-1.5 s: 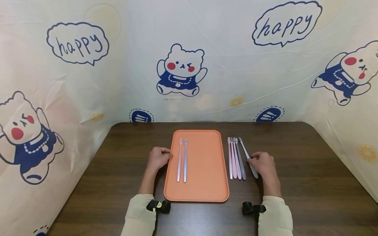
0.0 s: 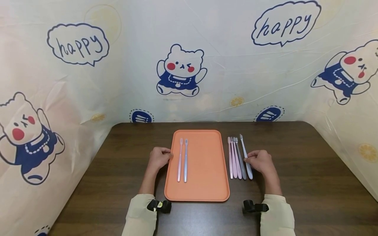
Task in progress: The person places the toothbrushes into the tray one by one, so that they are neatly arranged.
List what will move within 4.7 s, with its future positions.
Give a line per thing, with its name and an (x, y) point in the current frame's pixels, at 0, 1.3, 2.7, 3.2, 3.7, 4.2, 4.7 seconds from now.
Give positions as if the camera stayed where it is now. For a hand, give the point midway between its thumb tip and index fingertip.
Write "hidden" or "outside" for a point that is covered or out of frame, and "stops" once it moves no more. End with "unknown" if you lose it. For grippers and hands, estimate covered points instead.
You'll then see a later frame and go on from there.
light blue toothbrush: (246, 157) (237, 154) (225, 153) (223, 153) (218, 153) (216, 154) (213, 154)
right hand: (242, 160) (232, 156) (220, 155) (217, 155) (214, 154) (211, 156) (208, 156)

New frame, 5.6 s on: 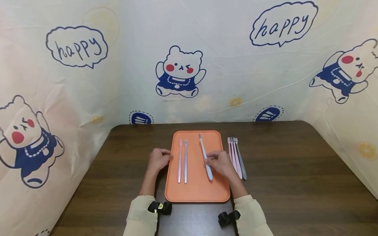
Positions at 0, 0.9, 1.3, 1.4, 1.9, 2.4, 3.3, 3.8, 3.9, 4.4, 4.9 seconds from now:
light blue toothbrush: (206, 157) (199, 161) (196, 162) (196, 162) (194, 162) stops
right hand: (200, 159) (193, 163) (190, 163) (189, 163) (188, 163) (186, 163) (186, 163) (185, 163) (185, 163) (187, 164) (193, 162)

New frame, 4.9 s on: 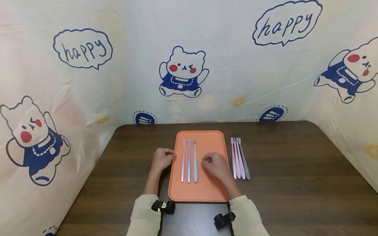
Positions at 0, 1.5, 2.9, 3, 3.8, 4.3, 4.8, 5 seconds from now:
right hand: (197, 162) (226, 152) (241, 161) (242, 161) (241, 163) (242, 162) (241, 159) (239, 158)

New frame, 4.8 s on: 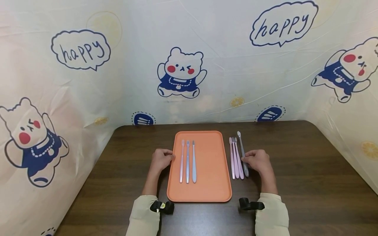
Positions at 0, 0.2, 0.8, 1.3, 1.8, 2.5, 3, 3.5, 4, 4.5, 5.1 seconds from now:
gray toothbrush: (243, 154) (242, 153) (235, 151) (230, 151) (225, 151) (219, 153) (216, 153) (211, 155) (209, 155) (207, 157) (203, 159)
right hand: (239, 159) (238, 158) (230, 155) (225, 155) (220, 154) (214, 156) (211, 157) (207, 158) (204, 158) (202, 160) (198, 162)

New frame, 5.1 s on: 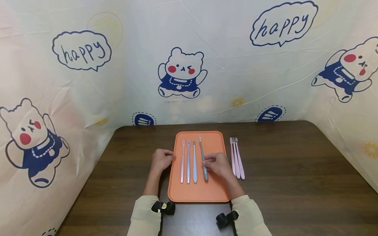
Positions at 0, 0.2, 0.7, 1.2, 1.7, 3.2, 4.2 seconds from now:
right hand: (198, 161) (198, 162) (197, 163) (195, 164) (195, 164) (214, 150) (235, 156)

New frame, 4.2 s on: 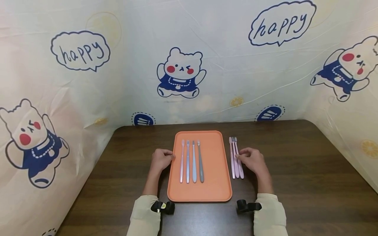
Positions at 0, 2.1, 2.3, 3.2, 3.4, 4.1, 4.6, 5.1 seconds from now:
pink toothbrush: (239, 158) (242, 157) (242, 156) (239, 153) (238, 152) (234, 153) (230, 153) (226, 153)
right hand: (234, 155) (237, 162) (237, 162) (234, 157) (234, 156) (229, 156) (226, 155) (222, 156)

